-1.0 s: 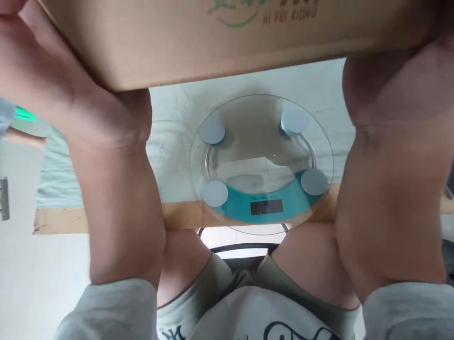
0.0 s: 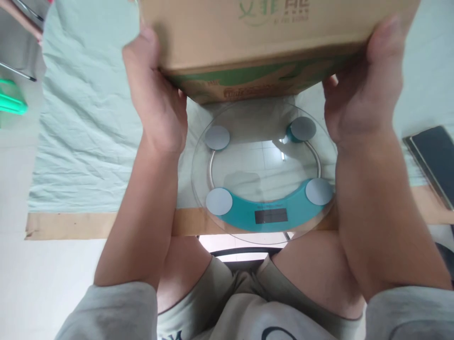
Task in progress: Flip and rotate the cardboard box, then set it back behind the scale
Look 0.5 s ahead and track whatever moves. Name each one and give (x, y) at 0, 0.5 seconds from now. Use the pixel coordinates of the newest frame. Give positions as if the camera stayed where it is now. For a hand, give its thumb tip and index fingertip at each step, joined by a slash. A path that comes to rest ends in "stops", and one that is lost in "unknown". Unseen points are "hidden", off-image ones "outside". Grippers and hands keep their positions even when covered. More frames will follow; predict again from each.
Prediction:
left hand: (122, 29)/(188, 31) (160, 45)/(198, 11)
right hand: (379, 19)/(343, 17) (331, 51)/(333, 11)

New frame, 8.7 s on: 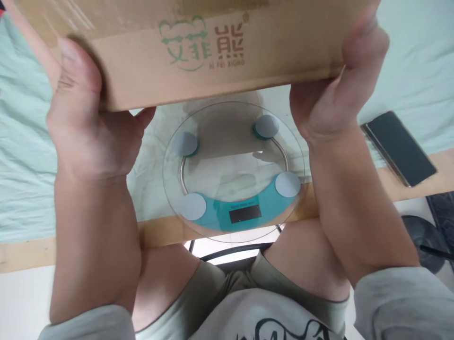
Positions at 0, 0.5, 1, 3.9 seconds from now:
brown and green cardboard box: (209, 49) (199, 63) (201, 55) (189, 65)

